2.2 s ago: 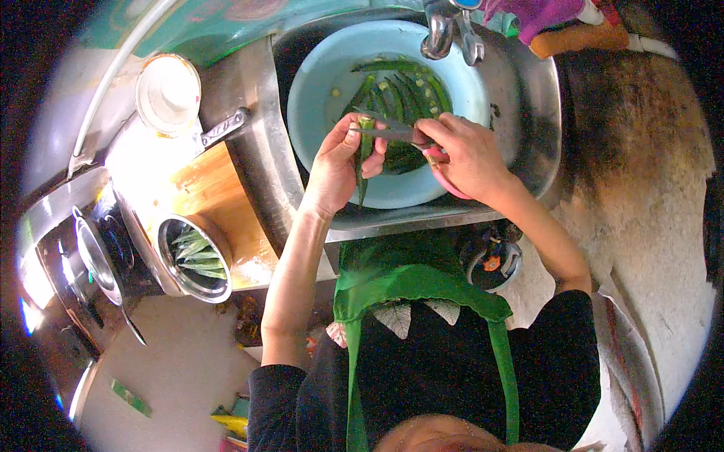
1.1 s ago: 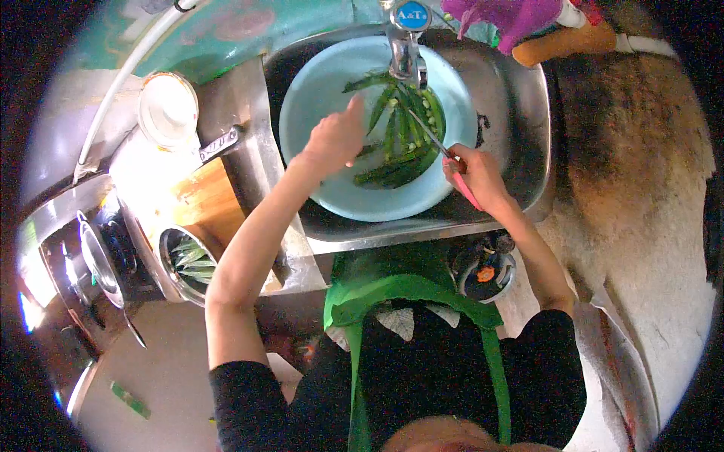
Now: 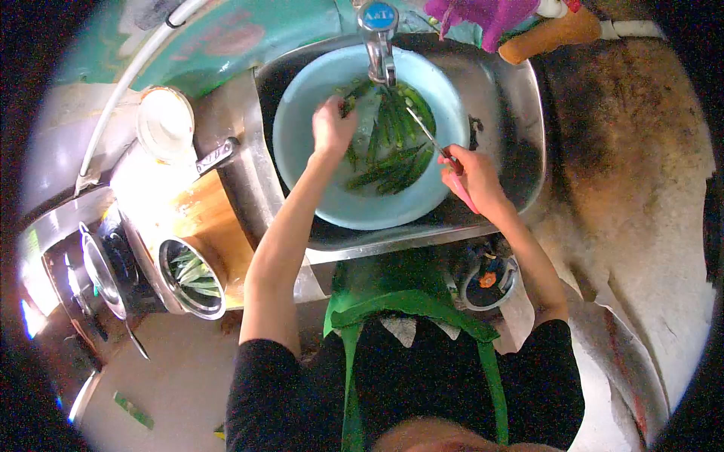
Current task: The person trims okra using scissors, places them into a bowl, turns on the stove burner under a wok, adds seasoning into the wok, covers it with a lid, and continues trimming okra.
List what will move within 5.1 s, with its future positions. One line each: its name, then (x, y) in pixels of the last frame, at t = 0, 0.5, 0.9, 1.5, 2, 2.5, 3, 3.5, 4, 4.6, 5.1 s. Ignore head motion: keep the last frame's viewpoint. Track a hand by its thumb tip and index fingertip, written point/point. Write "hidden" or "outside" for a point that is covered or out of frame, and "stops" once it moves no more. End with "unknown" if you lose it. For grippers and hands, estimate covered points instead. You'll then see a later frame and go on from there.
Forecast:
pink-handled scissors: (442, 154) (370, 155) (371, 174) (378, 174) (369, 174) (392, 164) (429, 155) (426, 153) (362, 149) (369, 169) (385, 172)
green okra pod: (353, 98) (319, 160) (321, 175) (324, 176) (319, 173) (310, 181) hidden hidden hidden hidden hidden
green okra pod: hidden (315, 123) (315, 123) (315, 123) (315, 123) (315, 123) (315, 123) (325, 105) (300, 159) (298, 200) (314, 185)
left hand: (354, 111)/(346, 107) (327, 150)/(332, 138) (328, 163)/(335, 156) (334, 169)/(339, 159) (332, 167)/(330, 158) (323, 177)/(322, 163) (223, 220)/(232, 208) (329, 114)/(318, 102) (321, 147)/(326, 133) (326, 163)/(332, 168) (335, 161)/(346, 164)
right hand: (444, 167)/(446, 165) (384, 172)/(386, 158) (383, 182)/(386, 175) (394, 185)/(390, 172) (383, 188)/(382, 174) (394, 172)/(404, 173) (429, 168)/(438, 169) (428, 167)/(435, 165) (376, 165)/(377, 150) (383, 178)/(387, 174) (386, 182)/(399, 177)

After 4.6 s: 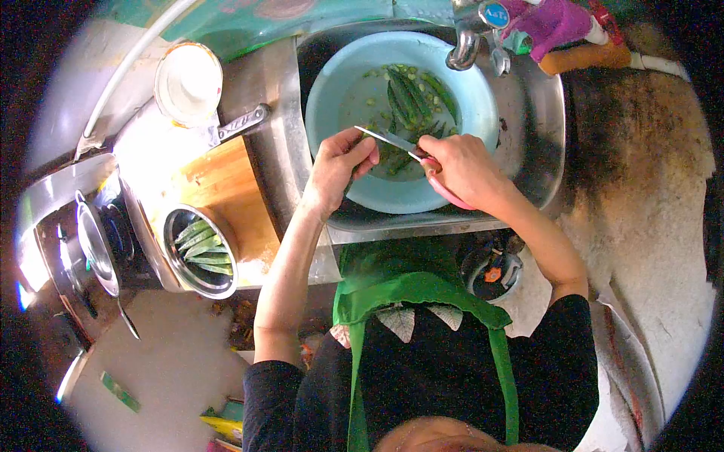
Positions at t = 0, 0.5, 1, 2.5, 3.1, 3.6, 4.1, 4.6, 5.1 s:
pink-handled scissors: (415, 150) (425, 156) (418, 146) (452, 145) (425, 131) (416, 141) (430, 145) stops
green okra pod: (354, 169) (367, 158) (370, 156) hidden hidden hidden hidden hidden hidden
green okra pod: hidden hidden hidden (388, 120) (372, 136) (370, 145) (370, 156) stops
left hand: (372, 139)/(377, 146) (378, 139)/(387, 143) (383, 141)/(385, 129) (387, 128)/(378, 121) (377, 116)/(378, 107) (375, 127)/(377, 127) (378, 135)/(384, 130) (377, 136)/(385, 135) (385, 140)/(390, 139)
right hand: (428, 160)/(432, 157) (424, 166)/(437, 163) (436, 158)/(434, 147) (452, 155)/(462, 156) (438, 146)/(437, 132) (429, 150)/(433, 144) (432, 158)/(437, 151) (435, 152)/(437, 140) (437, 160)/(441, 150)

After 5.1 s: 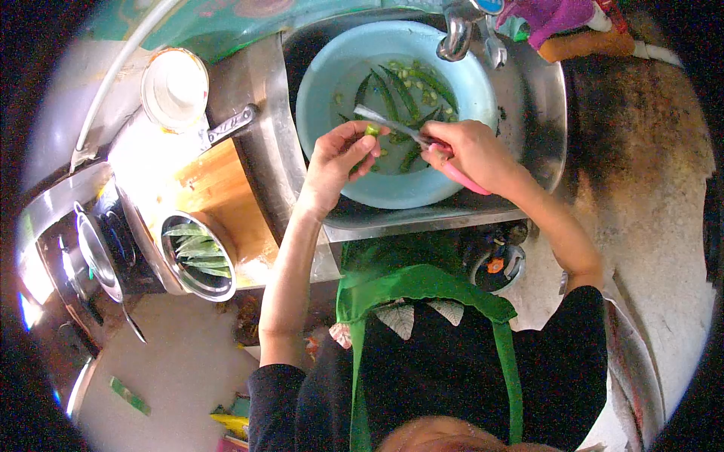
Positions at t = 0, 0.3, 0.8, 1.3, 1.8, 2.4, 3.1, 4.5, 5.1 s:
pink-handled scissors: (420, 138) (415, 138) (445, 134) (461, 136) (462, 138) (415, 146) (420, 163) stops
green okra pod: (362, 90) (362, 90) (362, 90) (362, 90) (399, 98) (356, 169) (363, 173) (367, 174) (375, 171)
left hand: (375, 137)/(382, 135) (370, 136)/(374, 136) (263, 198)/(272, 194) (375, 133)/(392, 115) (385, 114)/(383, 102) (363, 139)/(372, 127) (369, 150)/(374, 140) (382, 159)/(378, 144) (376, 154)/(380, 142)
right hand: (431, 155)/(436, 145) (429, 153)/(431, 137) (445, 149)/(456, 146) (464, 149)/(473, 151) (466, 155)/(469, 152) (432, 160)/(430, 150) (421, 174)/(439, 171) (436, 170)/(433, 158) (431, 171)/(440, 170)

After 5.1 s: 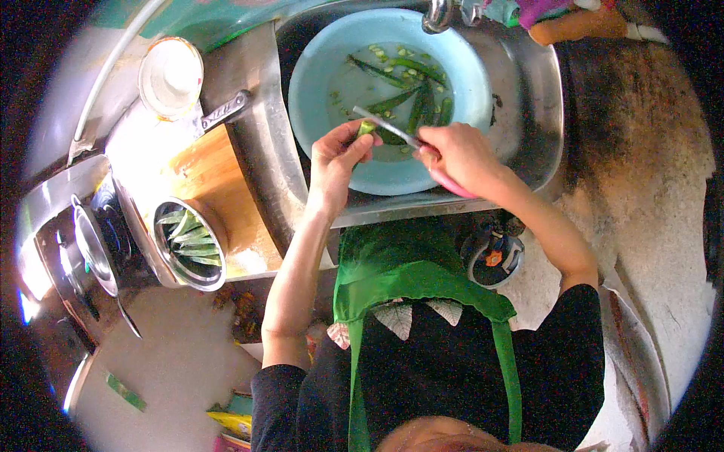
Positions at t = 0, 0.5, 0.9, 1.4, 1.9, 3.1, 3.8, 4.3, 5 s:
pink-handled scissors: (413, 141) (461, 129) (470, 127) (472, 125) (411, 118) (418, 134) (415, 145) (408, 141) (412, 139)
green okra pod: (361, 140) (248, 188) (174, 231) hidden hidden hidden hidden hidden hidden
green okra pod: (378, 72) (378, 72) (378, 72) (395, 75) (351, 132) (353, 153) (358, 156) (357, 141) (361, 161)
left hand: (367, 135)/(373, 123) (372, 122)/(378, 94) (187, 238)/(185, 237) (379, 92)/(392, 79) (365, 114)/(363, 100) (354, 125)/(361, 117) (366, 138)/(372, 134) (369, 137)/(363, 124) (355, 130)/(373, 127)
right hand: (424, 152)/(434, 151) (465, 141)/(471, 143) (469, 141)/(478, 142) (475, 137)/(483, 142) (430, 133)/(427, 120) (428, 142)/(424, 127) (427, 152)/(432, 146) (424, 156)/(427, 141) (431, 149)/(427, 136)

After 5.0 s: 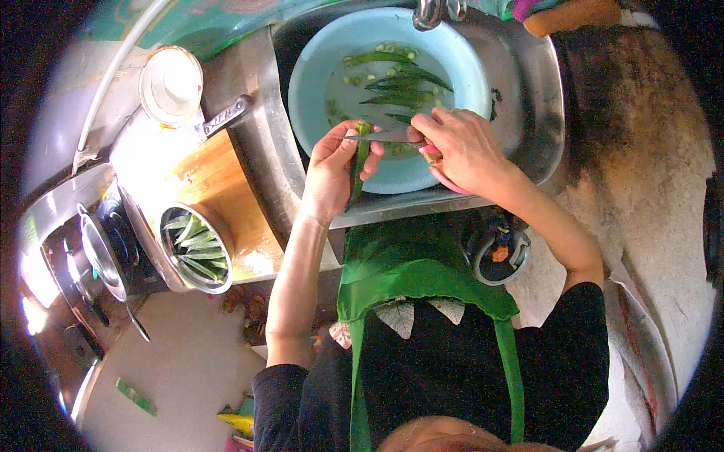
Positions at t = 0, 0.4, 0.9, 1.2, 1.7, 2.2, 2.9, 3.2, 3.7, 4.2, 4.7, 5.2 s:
pink-handled scissors: (411, 137) (419, 139) (460, 120) (472, 118) (473, 112) (476, 120) (398, 115) (396, 126) (415, 139) (412, 134) (407, 138) (415, 132)
green okra pod: (359, 160) (356, 156) (369, 101) (342, 138) hidden hidden hidden hidden hidden hidden hidden hidden
green okra pod: hidden hidden hidden hidden hidden (366, 72) (344, 126) (347, 137) (363, 143) stops
left hand: (353, 130)/(371, 127) (356, 128)/(372, 128) (366, 122)/(363, 92) (341, 140)/(348, 121) (292, 149)/(295, 138) (366, 83)/(361, 67) (345, 110)/(353, 102) (349, 118)/(356, 115) (367, 126)/(370, 125) (362, 126)/(369, 119) stops
right hand: (429, 146)/(425, 133) (431, 145)/(433, 139) (466, 128)/(472, 129) (474, 132)/(481, 131) (471, 125)/(484, 127) (478, 131)/(486, 135) (415, 128)/(414, 116) (413, 138)/(418, 132) (415, 148)/(434, 147) (426, 145)/(422, 132) (424, 151)/(423, 141) (420, 149)/(424, 135)

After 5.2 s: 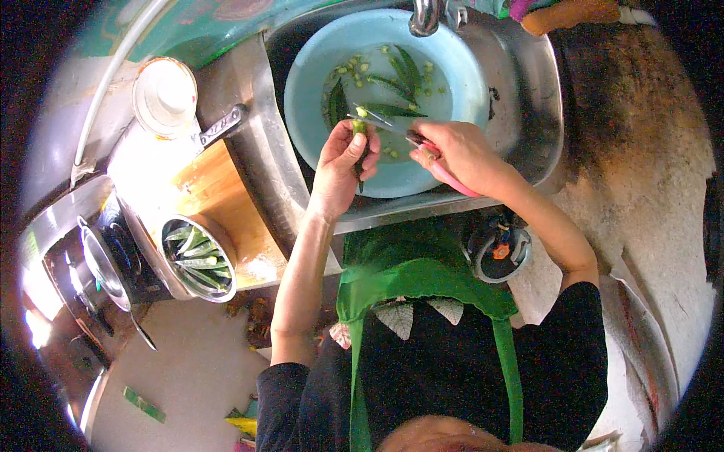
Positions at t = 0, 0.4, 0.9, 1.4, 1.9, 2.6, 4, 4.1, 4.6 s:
pink-handled scissors: (413, 137) (405, 132) (412, 143) (407, 142) (410, 141) (412, 140) (395, 141) (398, 140) (455, 115)
left hand: (358, 132)/(369, 126) (361, 134)/(375, 129) (359, 141)/(374, 140) (359, 142)/(376, 142) (365, 141)/(373, 134) (365, 135)/(373, 135) (353, 138)/(356, 132) (354, 137)/(361, 132) (232, 218)/(242, 212)
right hand: (419, 154)/(422, 140) (418, 144)/(418, 127) (424, 153)/(429, 143) (426, 149)/(425, 139) (423, 149)/(422, 136) (421, 152)/(424, 140) (411, 157)/(416, 140) (412, 151)/(418, 140) (452, 130)/(467, 132)

